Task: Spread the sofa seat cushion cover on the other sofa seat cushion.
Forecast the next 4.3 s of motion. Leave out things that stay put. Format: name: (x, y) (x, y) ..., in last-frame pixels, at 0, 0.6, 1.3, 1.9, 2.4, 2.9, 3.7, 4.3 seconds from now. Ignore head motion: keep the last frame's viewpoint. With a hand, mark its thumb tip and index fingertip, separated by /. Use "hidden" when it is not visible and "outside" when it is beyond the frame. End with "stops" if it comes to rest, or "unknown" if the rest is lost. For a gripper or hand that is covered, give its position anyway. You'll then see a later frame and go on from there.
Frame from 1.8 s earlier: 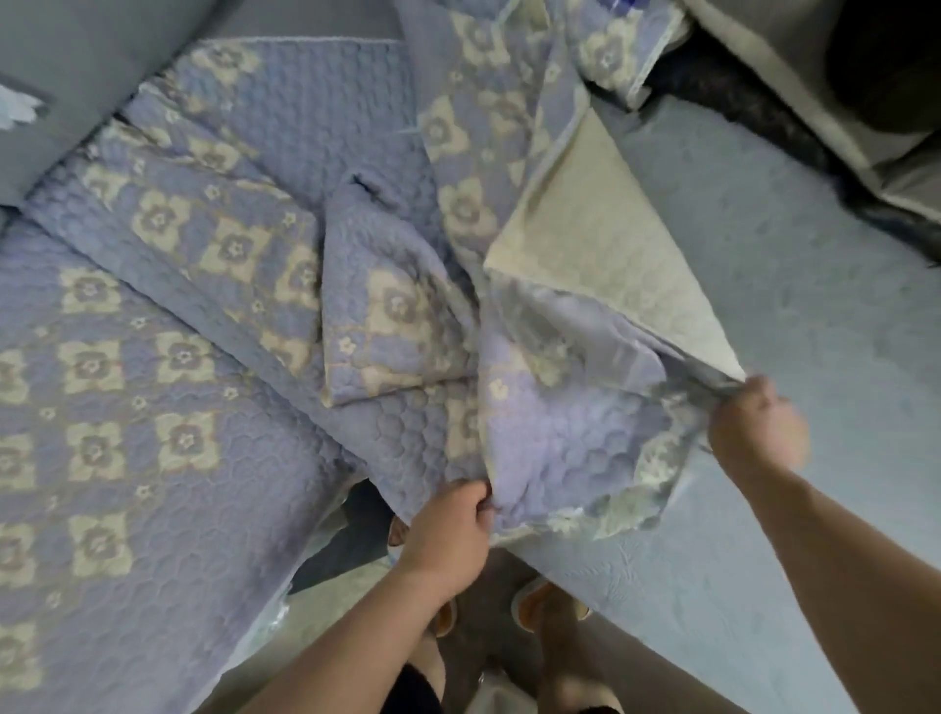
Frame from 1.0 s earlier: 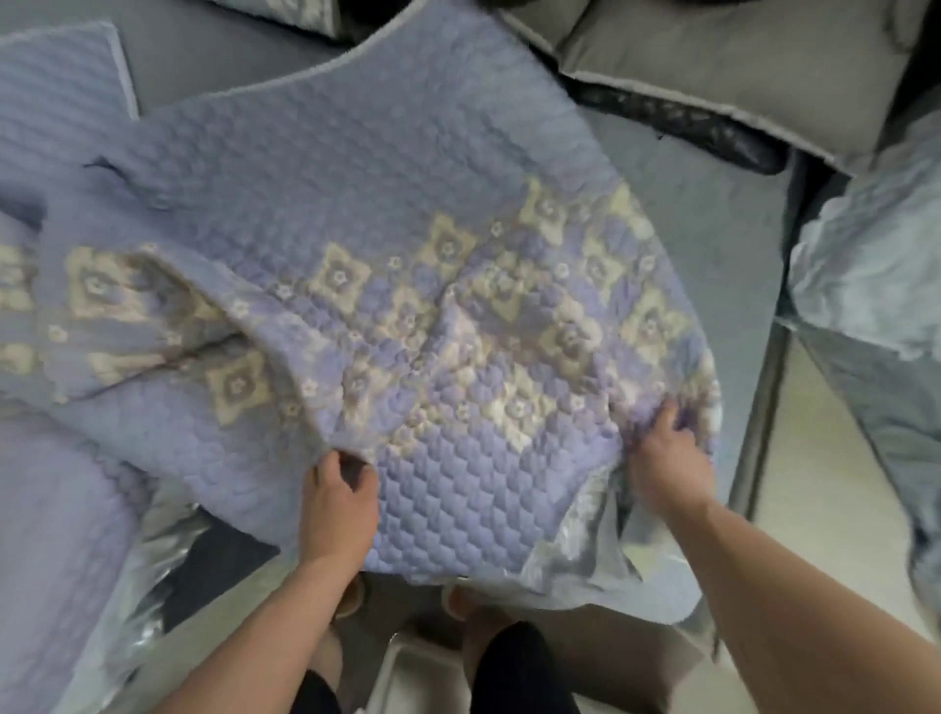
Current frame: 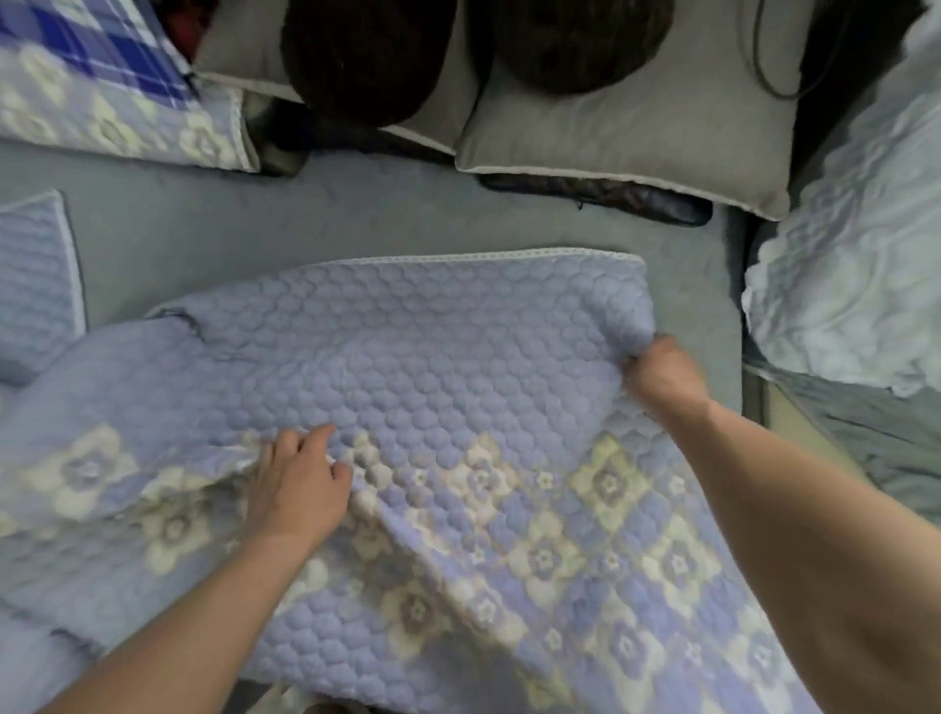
lavender quilted floral seat cover: (412, 471) (459, 401) (419, 354) (487, 335) (515, 356) (554, 357) (534, 377) (499, 418)
left hand: (335, 460)/(321, 424) (317, 255)/(322, 246) (291, 296)/(267, 300) (397, 237)/(369, 186) (480, 297)/(450, 245) (519, 315)/(506, 272) (576, 320)/(548, 265) (454, 639)/(456, 561)
right hand: (633, 355)/(657, 350) (645, 271)/(647, 266) (620, 278)/(629, 248) (722, 271)/(754, 266) (695, 336)/(721, 333) (658, 336)/(681, 285) (700, 284)/(734, 281) (699, 683)/(733, 647)

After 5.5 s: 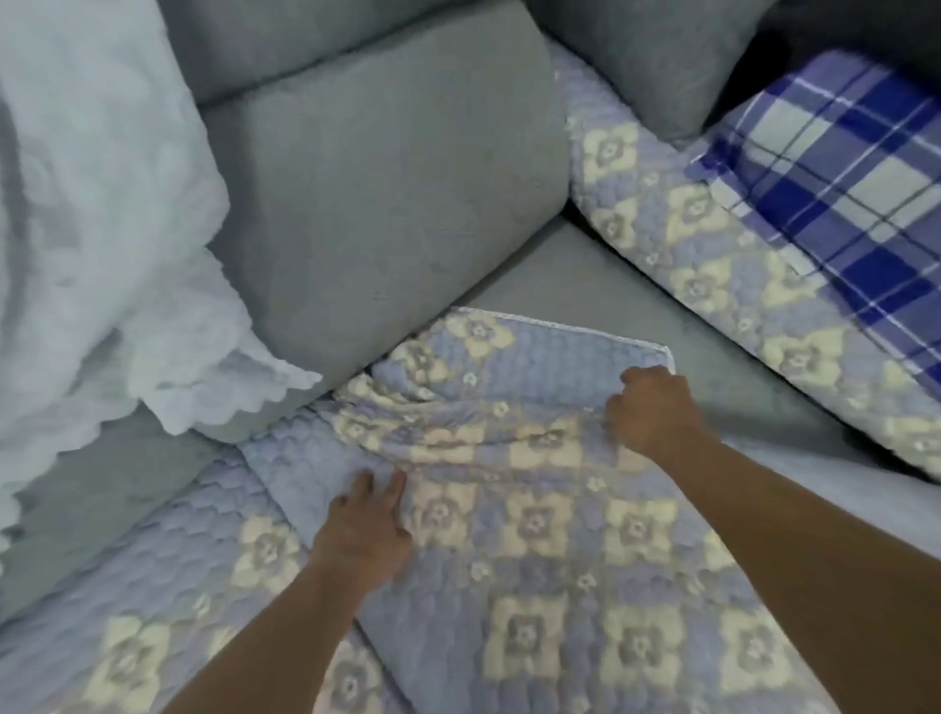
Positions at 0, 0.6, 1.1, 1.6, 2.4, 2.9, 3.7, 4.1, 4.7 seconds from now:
lavender quilted floral seat cover: (551, 537) (551, 422) (517, 309) stops
gray sofa back cushion: (382, 221) (382, 221) (397, 213) (401, 234) (353, 178) (302, 180) (344, 240) (475, 262) (522, 339)
white floral backrest cloth: (103, 250) (103, 250) outside outside outside outside outside outside outside
left hand: (402, 518)/(394, 465) (405, 508)/(402, 461) (243, 275)/(203, 158) (255, 303)/(227, 200) outside outside outside (379, 359)/(359, 352) outside
right hand: (614, 395)/(620, 401) (624, 222)/(640, 224) (501, 11)/(517, 3) (512, 52)/(528, 39) (327, 100)/(339, 96) outside (98, 457)/(122, 443) (481, 160)/(496, 171) (732, 267)/(712, 288)

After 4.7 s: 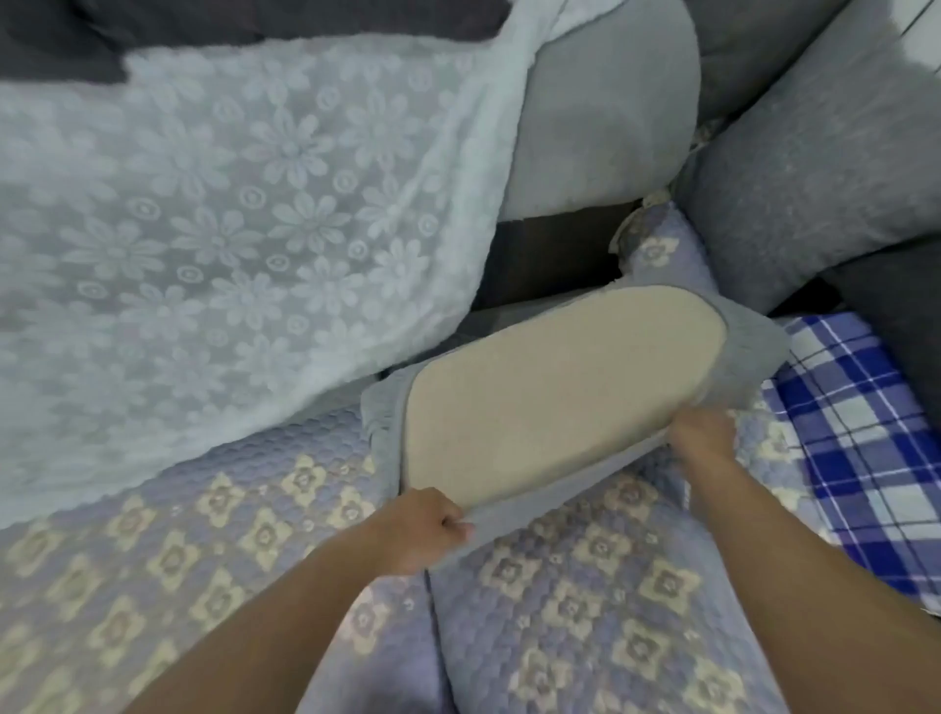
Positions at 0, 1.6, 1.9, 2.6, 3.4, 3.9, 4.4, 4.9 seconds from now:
gray sofa back cushion: (566, 409) (123, 501) stops
white floral backrest cloth: (243, 250) (243, 250) (243, 250) (205, 229) (105, 204) (128, 179) (197, 150) (214, 151)
left hand: (469, 523)/(434, 537) (285, 534)/(294, 527) (406, 404)/(416, 375) (275, 303)/(273, 301) (85, 153)/(84, 142) (161, 139)/(129, 75) (221, 92)/(205, 62) (240, 74)/(191, 31)

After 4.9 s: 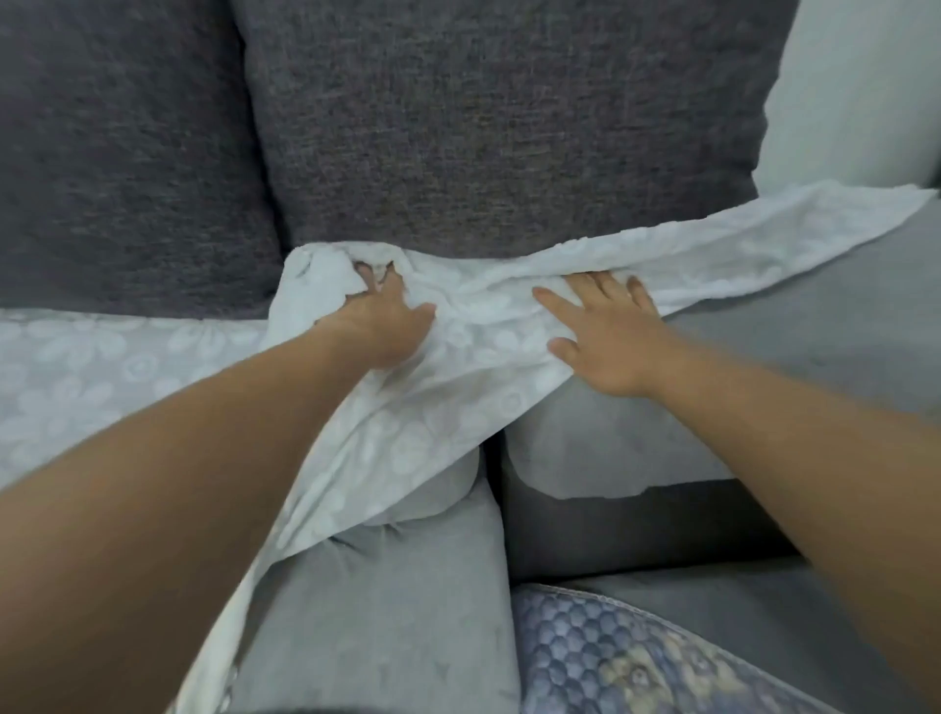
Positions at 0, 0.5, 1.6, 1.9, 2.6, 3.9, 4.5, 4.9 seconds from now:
lavender quilted floral seat cover: (640, 662) outside outside outside outside (801, 699) outside outside
white floral backrest cloth: (375, 383) (415, 386) hidden hidden hidden hidden hidden hidden
left hand: (427, 308)/(385, 267) (590, 650)/(593, 630) (613, 605)/(587, 574) (594, 593)/(578, 572) (572, 582)/(556, 611) (718, 595)/(711, 579) (713, 588)/(715, 571) (683, 636)/(672, 592)
right hand: (551, 336)/(539, 284) (733, 622)/(723, 611) (785, 593)/(812, 554) (775, 614)/(807, 595) (816, 588)/(854, 583) (897, 584)/(920, 578) (855, 658)/(896, 645) (889, 666)/(925, 674)

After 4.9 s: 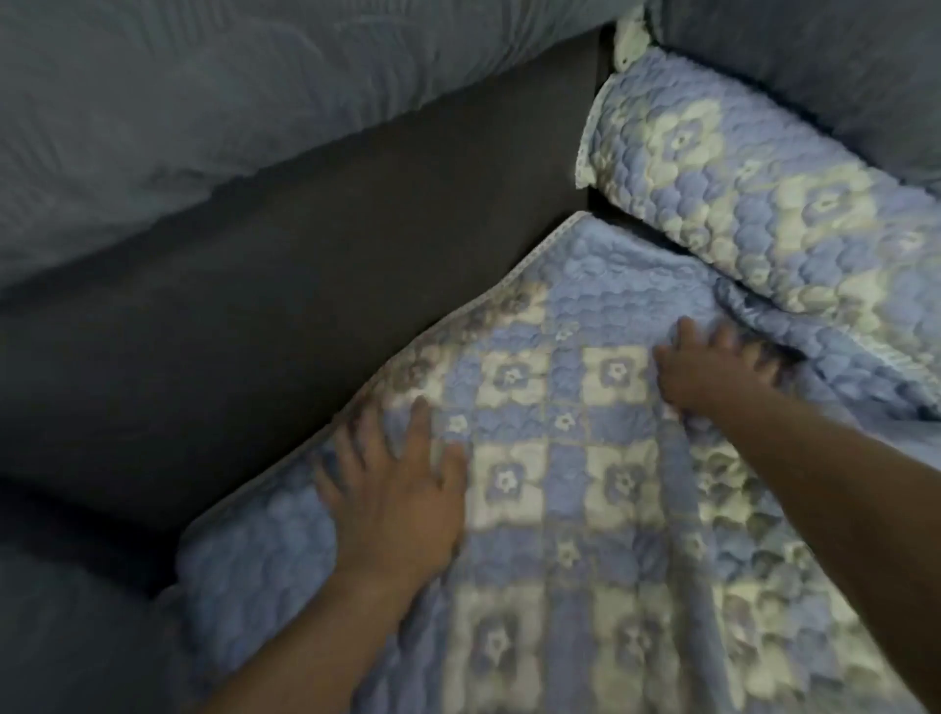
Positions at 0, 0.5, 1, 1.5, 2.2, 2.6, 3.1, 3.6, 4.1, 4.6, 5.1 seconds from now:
lavender quilted floral seat cover: (566, 501) outside outside outside outside hidden hidden (821, 679) (655, 488) (614, 413) (589, 425)
left hand: (447, 450)/(417, 401) (451, 472)/(410, 414) outside outside unknown
right hand: (652, 336)/(675, 325) (863, 679)/(849, 605) outside unknown

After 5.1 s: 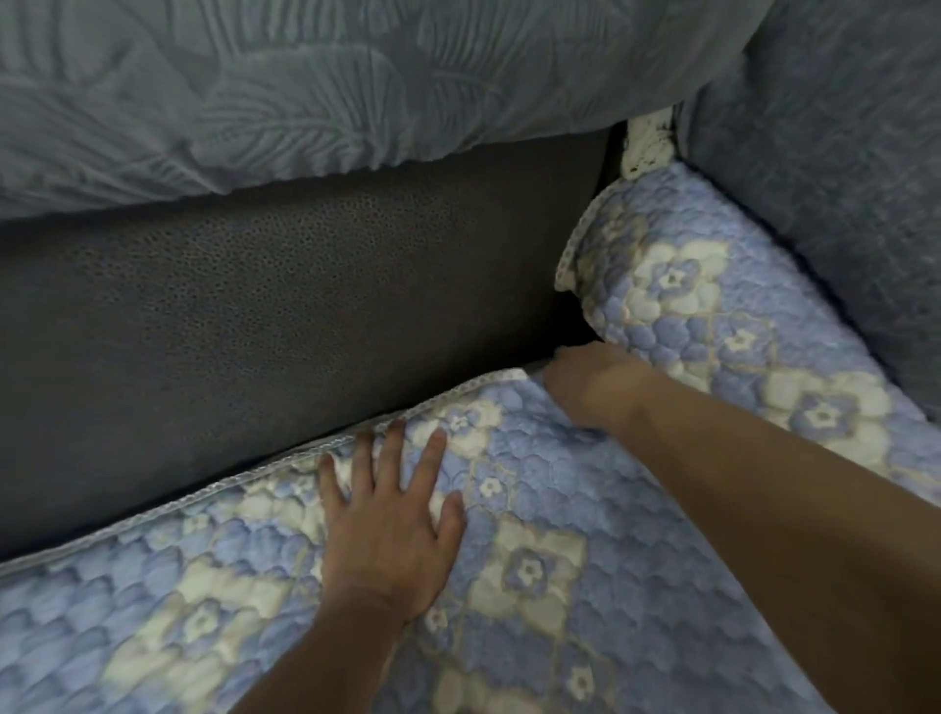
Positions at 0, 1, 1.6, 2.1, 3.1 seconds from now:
lavender quilted floral seat cover: (470, 581) (479, 591) (474, 552) (474, 565) (506, 590)
right hand: (563, 391)/(560, 381) (591, 408)/(629, 425) (571, 357)/(587, 384) (548, 347)/(571, 367) (611, 428)/(653, 454)

